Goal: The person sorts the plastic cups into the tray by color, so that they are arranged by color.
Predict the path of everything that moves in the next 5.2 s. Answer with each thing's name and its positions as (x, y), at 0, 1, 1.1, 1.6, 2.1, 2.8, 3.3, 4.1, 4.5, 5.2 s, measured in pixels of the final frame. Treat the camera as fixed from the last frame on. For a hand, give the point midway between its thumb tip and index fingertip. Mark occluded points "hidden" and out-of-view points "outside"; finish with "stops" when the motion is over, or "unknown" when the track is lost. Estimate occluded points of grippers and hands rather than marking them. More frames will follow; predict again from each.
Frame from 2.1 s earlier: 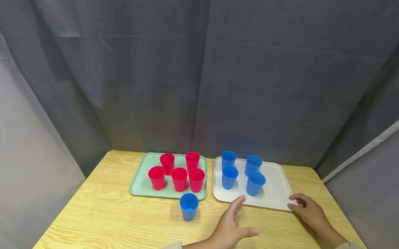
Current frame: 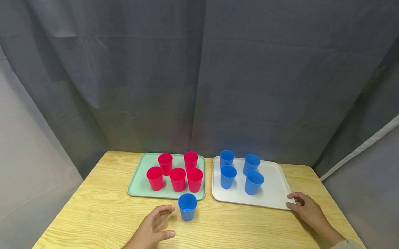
blue plastic cup: (188, 207) (188, 207) (188, 207) (191, 206) (203, 206) (233, 207) (250, 206) (274, 205) (280, 203) (283, 192)
left hand: (182, 214) (193, 200) (194, 199) (200, 198) (212, 199) (241, 200) (258, 200) (282, 199) (287, 195) (290, 185)

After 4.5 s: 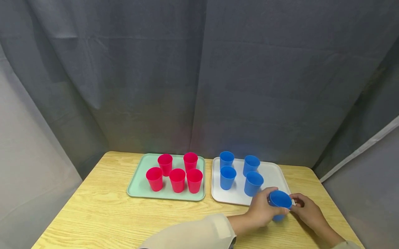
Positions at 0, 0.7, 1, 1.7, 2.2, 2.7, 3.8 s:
blue plastic cup: (280, 204) (283, 193) (281, 190) (279, 186) stops
left hand: (287, 196) (289, 186) (287, 183) (284, 179) (284, 178) (286, 180) (284, 195)

